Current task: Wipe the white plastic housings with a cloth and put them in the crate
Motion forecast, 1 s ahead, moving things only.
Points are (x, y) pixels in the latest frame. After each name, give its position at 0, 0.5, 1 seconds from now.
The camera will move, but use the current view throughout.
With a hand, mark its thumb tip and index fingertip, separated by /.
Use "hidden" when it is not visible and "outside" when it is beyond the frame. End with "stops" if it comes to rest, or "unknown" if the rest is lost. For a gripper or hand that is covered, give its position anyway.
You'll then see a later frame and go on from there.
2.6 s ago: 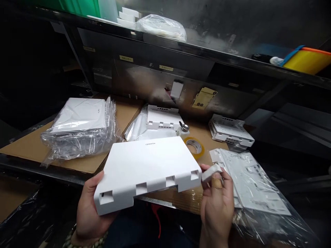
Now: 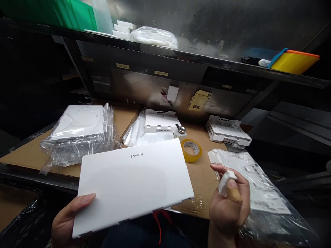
small white wiping cloth: (226, 181) (209, 179) (197, 178)
right hand: (229, 181)/(225, 170) (213, 179)/(206, 169) (198, 175)/(191, 168)

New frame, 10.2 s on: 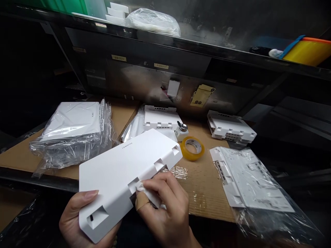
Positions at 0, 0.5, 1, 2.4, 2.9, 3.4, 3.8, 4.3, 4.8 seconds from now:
white Huawei plastic housing: (127, 178) (135, 179) (139, 174) (151, 175) (150, 180) (148, 177) (159, 178) (142, 160) (144, 157)
small white wiping cloth: (141, 187) (191, 171) (182, 186) (207, 169) (207, 171) (216, 175) (215, 179) (191, 127) (184, 127)
left hand: (101, 191)/(96, 160) (107, 176)/(112, 166) (110, 171)/(117, 165) (69, 184)/(122, 172) unknown
right hand: (146, 187)/(144, 184) (187, 176)/(190, 173) (183, 190)/(179, 186) (209, 168)/(199, 166) (209, 171)/(198, 170) (222, 172)/(216, 168) (219, 169)/(211, 171) (191, 127)/(190, 126) (185, 123)/(185, 126)

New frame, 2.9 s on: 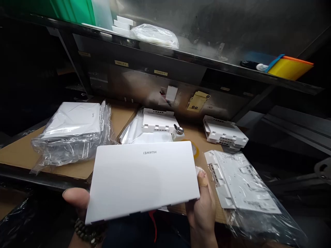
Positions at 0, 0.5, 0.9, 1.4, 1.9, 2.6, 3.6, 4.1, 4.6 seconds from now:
white Huawei plastic housing: (145, 179) (144, 175) (154, 176) (138, 159) (140, 157) (140, 164) (146, 183) hidden hidden
small white wiping cloth: (199, 172) (207, 175) (206, 179) (186, 131) (180, 130) (142, 175) (227, 170) (204, 201) (202, 247)
right hand: (201, 171)/(191, 170) (212, 172)/(207, 169) (210, 169)/(202, 172) (186, 130)/(185, 129) (181, 126)/(181, 129) (149, 175)/(145, 170) (232, 169)/(231, 166) (204, 201)/(201, 199) (197, 238)/(182, 227)

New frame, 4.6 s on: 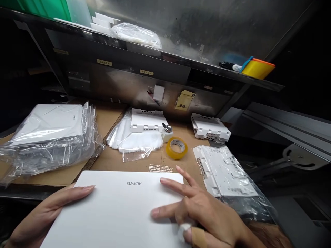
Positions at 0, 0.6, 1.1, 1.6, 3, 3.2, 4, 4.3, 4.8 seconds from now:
white Huawei plastic housing: hidden (126, 213) (130, 207) (133, 202) (133, 178) (134, 175) (138, 192) (136, 197) (139, 188)
small white wiping cloth: (184, 231) (197, 179) (184, 168) (189, 158) (169, 152) (129, 187) (208, 160) (210, 160) (192, 166)
right hand: (180, 225)/(165, 217) (196, 180)/(195, 181) (184, 172)/(182, 174) (189, 160)/(188, 160) (170, 157)/(167, 155) (139, 183)/(135, 182) (210, 154)/(208, 154) (210, 159)/(205, 156) (194, 158)/(185, 161)

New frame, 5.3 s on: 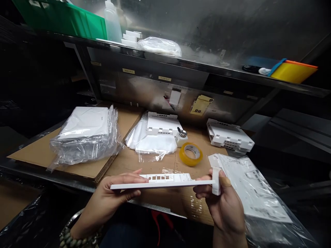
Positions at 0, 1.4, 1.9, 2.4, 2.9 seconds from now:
white Huawei plastic housing: (161, 182) (149, 169) (134, 169) (133, 175) (150, 186)
small white wiping cloth: (216, 180) (127, 207) (186, 175) (195, 166) (198, 156)
left hand: (141, 188)/(145, 180) (135, 155)/(132, 143) (104, 156)/(117, 150) (105, 165)/(125, 160) (123, 178)/(122, 163)
right hand: (219, 170)/(208, 172) (138, 209)/(131, 202) (192, 177)/(189, 172) (196, 170)/(194, 165) (203, 158)/(201, 154)

